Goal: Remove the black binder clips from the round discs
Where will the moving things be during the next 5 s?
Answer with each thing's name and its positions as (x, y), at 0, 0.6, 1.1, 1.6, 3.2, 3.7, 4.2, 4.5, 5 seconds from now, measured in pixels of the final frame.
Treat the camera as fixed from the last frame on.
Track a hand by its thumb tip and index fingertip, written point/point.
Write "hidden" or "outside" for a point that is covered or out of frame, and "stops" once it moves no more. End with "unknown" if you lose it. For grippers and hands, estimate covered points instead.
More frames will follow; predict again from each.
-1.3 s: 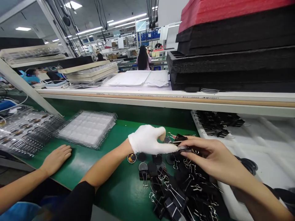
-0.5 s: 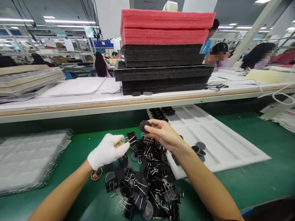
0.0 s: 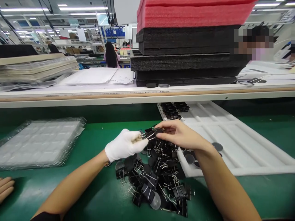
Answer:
round black disc assembly: (158, 131) (161, 134) (160, 125) (155, 128) (136, 141) (132, 136) (144, 139) (147, 141) (160, 141)
black binder clip: (150, 134) (156, 137) (160, 117) (162, 121) (132, 140) (128, 137) (140, 140) (143, 142) (157, 143)
black binder clip: hidden hidden hidden hidden hidden hidden (136, 129) (142, 133) (152, 131)
left hand: (146, 141)/(134, 145) (148, 145)/(138, 149) (149, 145)/(140, 146) (144, 135)/(141, 138) unknown
right hand: (155, 136)/(153, 134) (160, 139)/(157, 136) (159, 124)/(159, 122) (156, 135)/(157, 124) (135, 141)/(131, 135) (133, 140)/(130, 137) (136, 145)/(135, 139) (138, 146)/(135, 145) (154, 147)/(151, 150)

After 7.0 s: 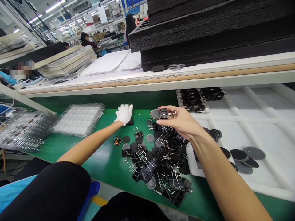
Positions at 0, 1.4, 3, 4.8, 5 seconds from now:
round black disc assembly: (156, 114) (137, 121) (132, 122) (229, 97) (228, 97)
black binder clip: (163, 114) (140, 120) (133, 123) (234, 97) (232, 96)
black binder clip: (130, 122) (136, 122) (130, 120) (224, 99) (223, 98)
left hand: (132, 107)/(130, 107) (130, 108)/(130, 110) (122, 108)/(125, 121) (123, 105)/(128, 113) unknown
right hand: (156, 123)/(157, 110) (137, 124)/(138, 118) (127, 124)/(130, 124) (236, 95)/(236, 89) (242, 93)/(237, 89)

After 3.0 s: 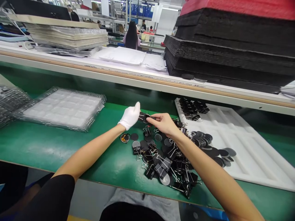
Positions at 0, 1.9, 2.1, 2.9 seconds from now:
round black disc assembly: (146, 118) (211, 112) (210, 112) hidden
black binder clip: (149, 120) (214, 113) (213, 112) hidden
black binder clip: (142, 117) (208, 113) (207, 112) hidden
left hand: (139, 102)/(139, 116) (133, 101)/(133, 110) unknown
right hand: (145, 119)/(145, 120) (216, 111)/(216, 108) (220, 110)/(217, 108) (219, 148)/(217, 150)

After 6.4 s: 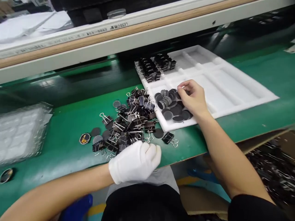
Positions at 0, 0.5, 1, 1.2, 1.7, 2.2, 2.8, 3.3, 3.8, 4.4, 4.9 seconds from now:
round metal-rimmed part with orange insert: (85, 139) (85, 139) (85, 139) (85, 139) (85, 139) (85, 139) (85, 139) (86, 141) (90, 111) (104, 92) (104, 101)
dark round disc: hidden hidden hidden hidden hidden hidden (106, 90) (104, 99) (74, 109) (101, 92) (100, 100)
black binder clip: (109, 123) (109, 123) (109, 123) (109, 123) (109, 123) (109, 123) (109, 123) (109, 123) (109, 123) (109, 123) (104, 98)
left hand: (153, 156)/(157, 148) (151, 125)/(144, 122) (172, 145)/(170, 136) (166, 145)/(161, 146) unknown
right hand: (178, 89)/(179, 88) (176, 90)/(176, 89) (176, 93)/(177, 92) (176, 90)/(176, 89) (151, 88)/(152, 88) (140, 91)/(142, 92) (98, 92)/(99, 87) (98, 101)/(96, 94) (97, 108)/(72, 113) (91, 97)/(103, 92) (93, 104)/(100, 97)

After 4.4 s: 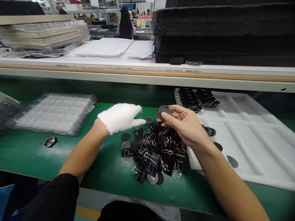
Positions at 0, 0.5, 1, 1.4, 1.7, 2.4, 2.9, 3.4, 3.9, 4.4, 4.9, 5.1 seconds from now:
round metal-rimmed part with orange insert: (164, 113) (165, 121) (171, 128) (181, 122) (184, 117) (180, 118) (166, 117) (152, 113) (154, 132) (155, 103) (158, 105) (158, 105)
dark round disc: (164, 113) (165, 121) (171, 127) (181, 122) (184, 117) (180, 117) (166, 116) (152, 113) (154, 132) (155, 103) (159, 104) (158, 105)
black binder clip: (139, 132) (154, 114) (162, 120) (162, 120) (168, 119) (169, 120) (158, 116) (144, 107) (154, 122) (147, 102) (151, 103) (151, 104)
black binder clip: hidden hidden hidden hidden hidden hidden hidden hidden (162, 117) (171, 103) (167, 105) (166, 106)
left hand: (147, 122)/(139, 116) (153, 108)/(138, 116) (158, 129)/(139, 122) (158, 127)/(140, 124) (164, 129)/(148, 127) (165, 130)/(149, 129) (159, 107)/(149, 116) (148, 92)/(149, 106) (159, 114)/(150, 122) (151, 90)/(149, 101) (157, 98)/(151, 100) (158, 98)/(151, 101)
right hand: (159, 115)/(161, 111) (161, 123)/(162, 117) (164, 132)/(163, 127) (174, 126)/(173, 120) (178, 119)/(176, 114) (176, 122)/(173, 117) (163, 123)/(164, 110) (166, 118)/(166, 120) (174, 111)/(162, 107) (179, 103)/(177, 100) (174, 105)/(173, 103) (172, 105)/(171, 104)

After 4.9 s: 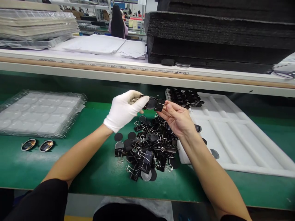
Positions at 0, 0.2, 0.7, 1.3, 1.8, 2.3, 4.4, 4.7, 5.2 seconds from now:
round metal-rimmed part with orange insert: (151, 104) (151, 104) (157, 111) (158, 112) (157, 114) (212, 102) hidden hidden hidden
dark round disc: (151, 103) (151, 103) (157, 110) (158, 111) (157, 113) (212, 102) hidden hidden hidden
black binder clip: (144, 103) (144, 103) (149, 109) (151, 110) (152, 113) (206, 102) hidden hidden hidden
black binder clip: (159, 104) (158, 105) (164, 112) (165, 113) (165, 114) (217, 104) hidden hidden hidden
round metal-rimmed part with orange insert: (47, 146) (47, 146) (47, 146) (47, 146) (47, 146) hidden (98, 144) (151, 141) (158, 115)
gray round disc: hidden hidden hidden hidden hidden hidden (165, 135) (150, 126) (155, 117)
left hand: (150, 97)/(144, 99) (151, 97)/(144, 100) (152, 98)/(151, 104) (150, 97)/(151, 102) (152, 107)/(153, 107) (132, 97)/(135, 106) (107, 142)/(100, 126) (150, 132)/(152, 107) (147, 130)/(144, 116)
right hand: (166, 104)/(164, 102) (164, 104)/(162, 103) (155, 113)/(156, 110) (155, 116)/(156, 109) (157, 119)/(156, 107) (207, 101)/(206, 100) (162, 145)/(158, 130) (146, 134)/(148, 118) (151, 119)/(151, 113)

